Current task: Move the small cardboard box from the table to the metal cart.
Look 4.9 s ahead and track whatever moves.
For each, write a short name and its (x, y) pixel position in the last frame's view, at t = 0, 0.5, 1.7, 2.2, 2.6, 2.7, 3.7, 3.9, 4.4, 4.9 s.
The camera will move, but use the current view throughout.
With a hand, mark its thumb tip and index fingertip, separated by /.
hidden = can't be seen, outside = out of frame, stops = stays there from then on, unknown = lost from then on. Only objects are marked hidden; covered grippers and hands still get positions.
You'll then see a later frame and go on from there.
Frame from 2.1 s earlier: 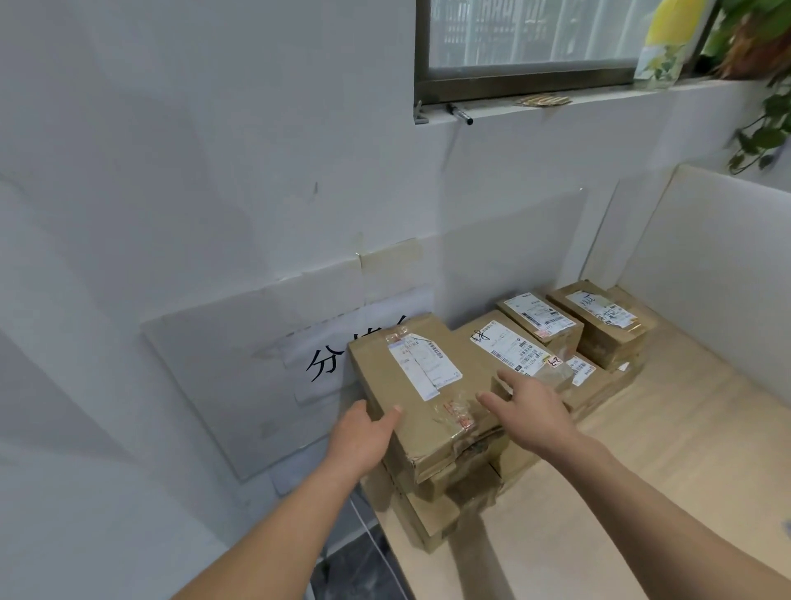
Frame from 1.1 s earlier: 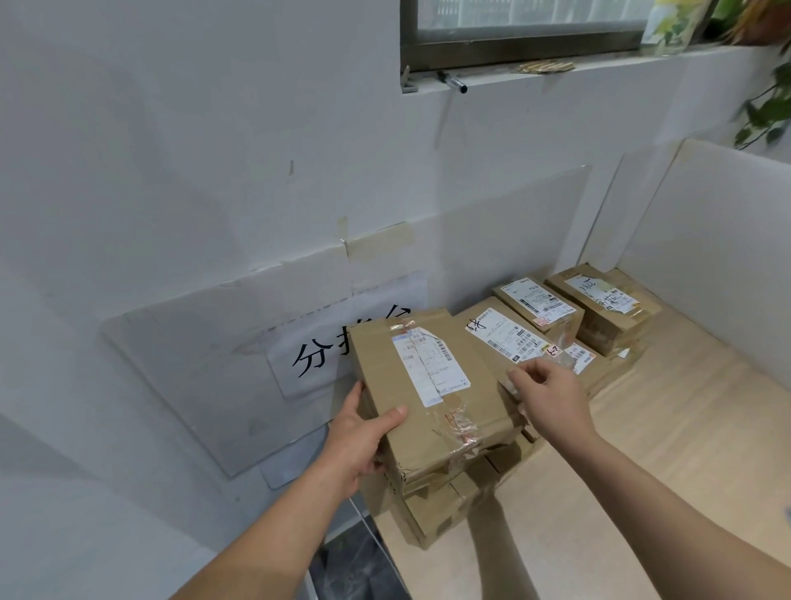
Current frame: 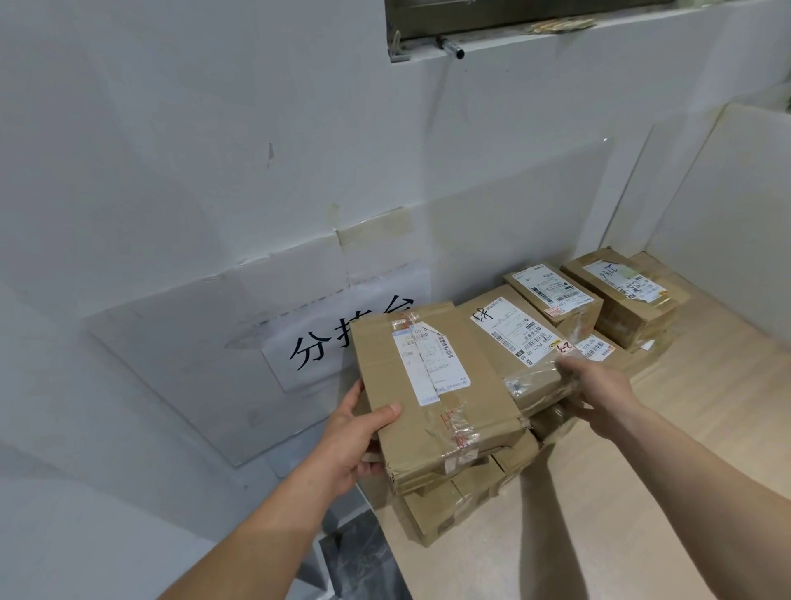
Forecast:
large flat cardboard box with red-printed tape: (435, 388) (442, 390) outside outside stops
small square cardboard box with green print: (446, 462) (446, 462) (446, 462) (446, 462) (446, 462) (414, 418) (399, 426) (395, 461) (456, 561) outside
left hand: (403, 411)/(366, 378) (408, 419)/(370, 377) outside (562, 551)/(563, 513) (417, 444)/(397, 410) (413, 447)/(394, 414) (385, 436)/(382, 439) (373, 449)/(360, 469) (439, 568)/(401, 471) outside/(495, 515)
right hand: (557, 367)/(560, 370) (539, 348)/(543, 339) outside (660, 559)/(674, 515) (482, 442)/(506, 412) (478, 441)/(504, 413) (452, 445)/(462, 435) (451, 478)/(472, 479) (513, 577)/(524, 539) outside

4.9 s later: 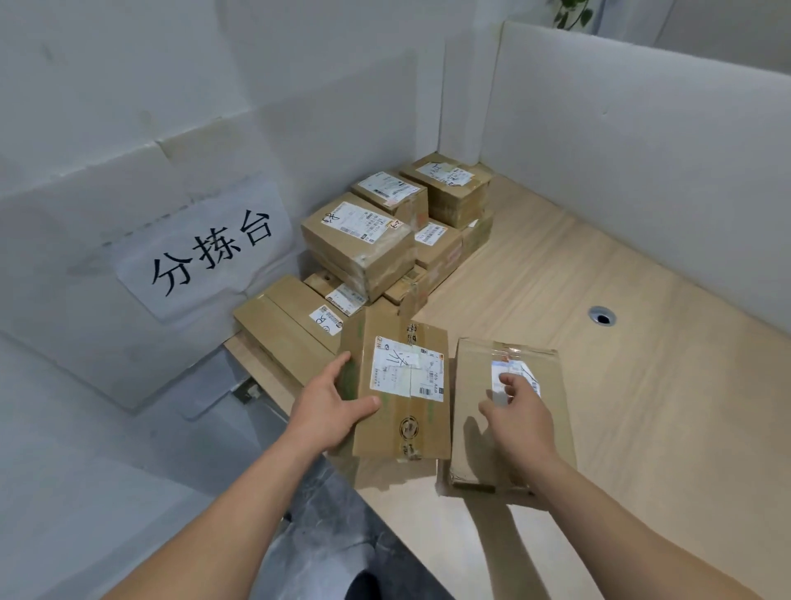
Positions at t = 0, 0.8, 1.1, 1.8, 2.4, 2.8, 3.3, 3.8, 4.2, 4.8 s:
large flat cardboard box with red-printed tape: (510, 414) (516, 429) (512, 417) (517, 346) (280, 373) outside hidden hidden hidden hidden
small square cardboard box with green print: (400, 385) (402, 409) (392, 406) (364, 370) outside hidden hidden hidden hidden hidden
left hand: (382, 396)/(348, 344) (373, 412)/(361, 374) (359, 411)/(349, 373) (325, 405)/(295, 350) outside unknown
right hand: (484, 403)/(499, 375) (542, 434)/(546, 447) (550, 426)/(550, 420) (582, 361)/(553, 317) (351, 390)/(315, 327) outside unknown

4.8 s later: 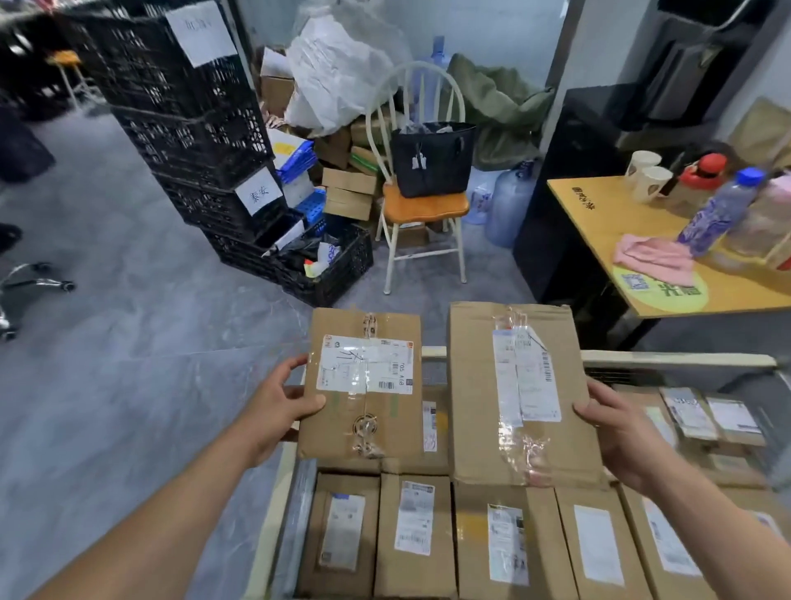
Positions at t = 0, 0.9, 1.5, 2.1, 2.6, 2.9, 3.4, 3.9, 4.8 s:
large flat cardboard box with red-printed tape: (522, 391) (452, 426) (431, 426) (421, 421) (425, 415) (424, 422) (424, 422) hidden hidden
small square cardboard box with green print: (363, 382) (370, 415) (357, 407) (347, 404) (347, 404) (347, 404) (347, 404) (347, 404) hidden
left hand: (324, 399)/(315, 358) (350, 421)/(335, 395) (344, 415)/(341, 397) (390, 469)/(391, 419) (395, 462)/(392, 416) (396, 439)/(392, 399) (521, 394)/(504, 335) outside unknown
right hand: (571, 409)/(562, 375) (478, 424)/(477, 403) (458, 422)/(460, 402) (442, 428)/(452, 407) (437, 437)/(452, 409) (448, 422)/(460, 393) (560, 394)/(580, 356) outside unknown

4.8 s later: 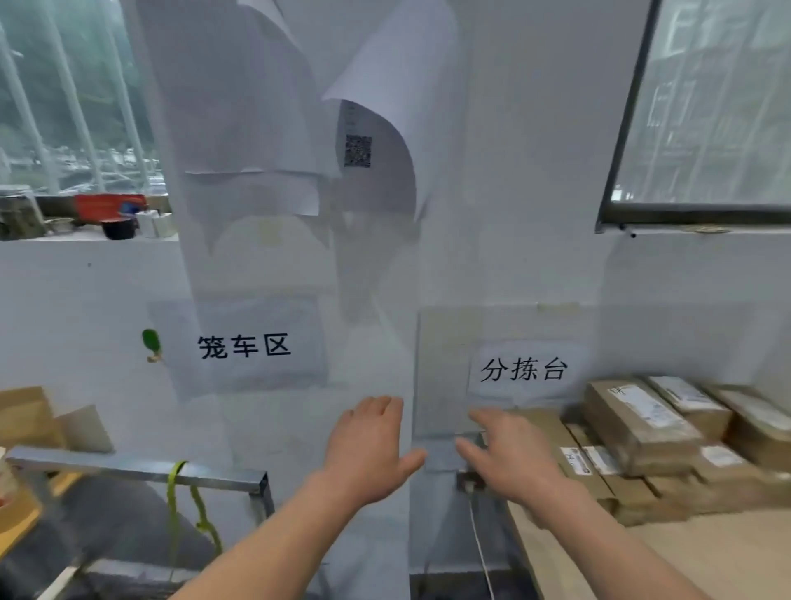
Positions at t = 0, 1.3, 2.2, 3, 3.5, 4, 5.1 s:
thick cardboard box with large marked label and shiny taped end: (641, 422) (641, 422) (643, 410) (626, 431) (669, 458) (760, 566) (737, 593)
left hand: (426, 442)/(400, 394) (604, 418)/(582, 386) (631, 420)/(606, 415) (607, 414)/(595, 420) (634, 452)/(636, 429) (713, 543)/(734, 521) (556, 473)/(550, 449)
right hand: (457, 437)/(465, 422) (652, 440)/(665, 438) (668, 434)/(679, 429) (654, 432)/(664, 447) (701, 468)/(708, 478) outside (594, 476)/(593, 470)

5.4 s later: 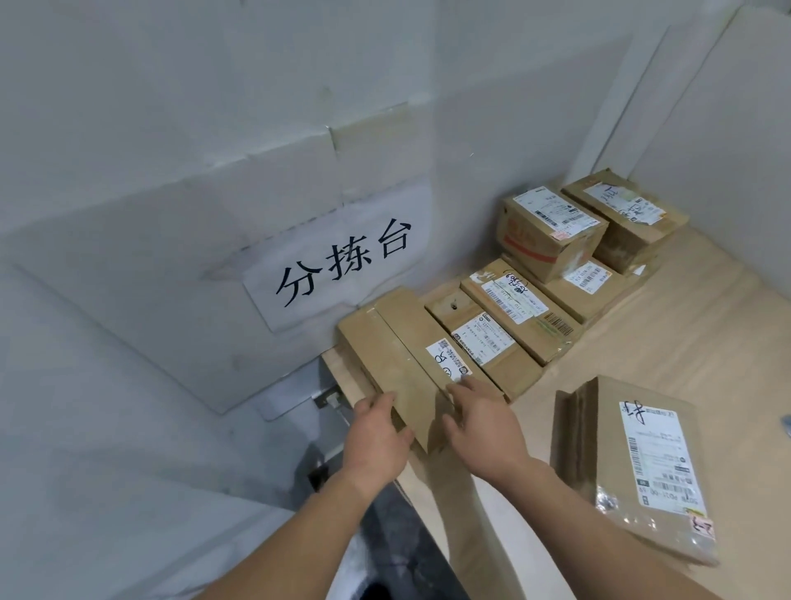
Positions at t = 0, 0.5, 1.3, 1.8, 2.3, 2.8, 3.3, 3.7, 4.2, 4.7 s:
thick cardboard box with large marked label and shiny taped end: (646, 460) (646, 460) (646, 460) (646, 460) (646, 460) (648, 464) (651, 469) (651, 519) (587, 589) (586, 585)
long flat cardboard box with small label: (408, 361) (404, 366) (405, 431) (402, 421) (511, 407) (558, 428) (558, 439) (553, 503) outside outside
left hand: (411, 422)/(393, 386) (400, 420)/(392, 387) (375, 459)/(363, 451) (374, 464)/(352, 407) (470, 445)/(450, 376) (518, 460)/(501, 388) (531, 482)/(499, 404) (521, 556)/(485, 459) outside/(399, 583) outside
right hand: (448, 420)/(448, 409) (438, 413)/(451, 390) (448, 458)/(447, 433) (448, 452)/(442, 421) (653, 445)/(672, 429) (683, 475)/(681, 478) (682, 490)/(689, 477) (686, 548)/(696, 533) outside/(630, 587) outside/(629, 577)

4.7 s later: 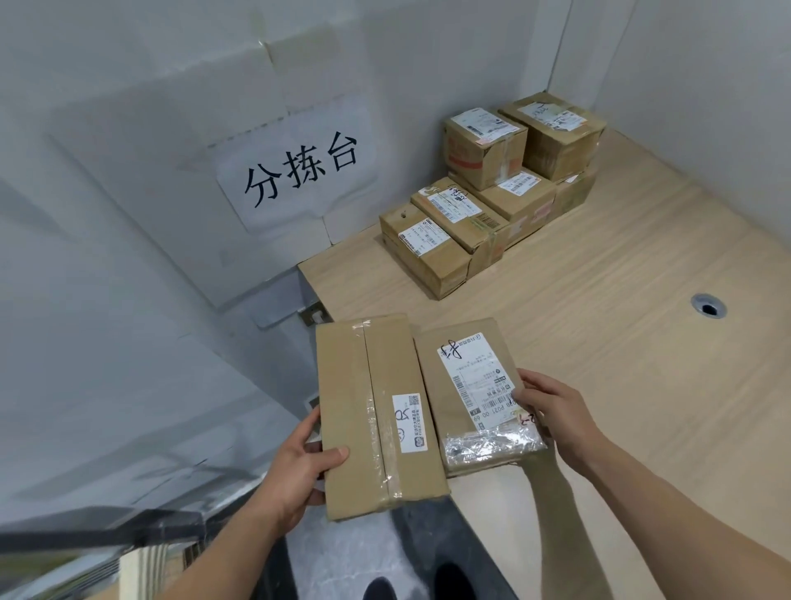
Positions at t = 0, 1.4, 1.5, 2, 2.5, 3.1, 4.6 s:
thick cardboard box with large marked label and shiny taped end: (480, 393) (400, 368) (376, 383) (143, 572) outside outside outside
long flat cardboard box with small label: (378, 414) (269, 437) (232, 467) outside hidden hidden hidden
left hand: (345, 455)/(329, 407) (230, 525)/(201, 454) (192, 574)/(160, 486) outside unknown
right hand: (516, 400)/(505, 379) (430, 369)/(420, 319) (405, 384)/(394, 334) (180, 581)/(147, 510) outside unknown

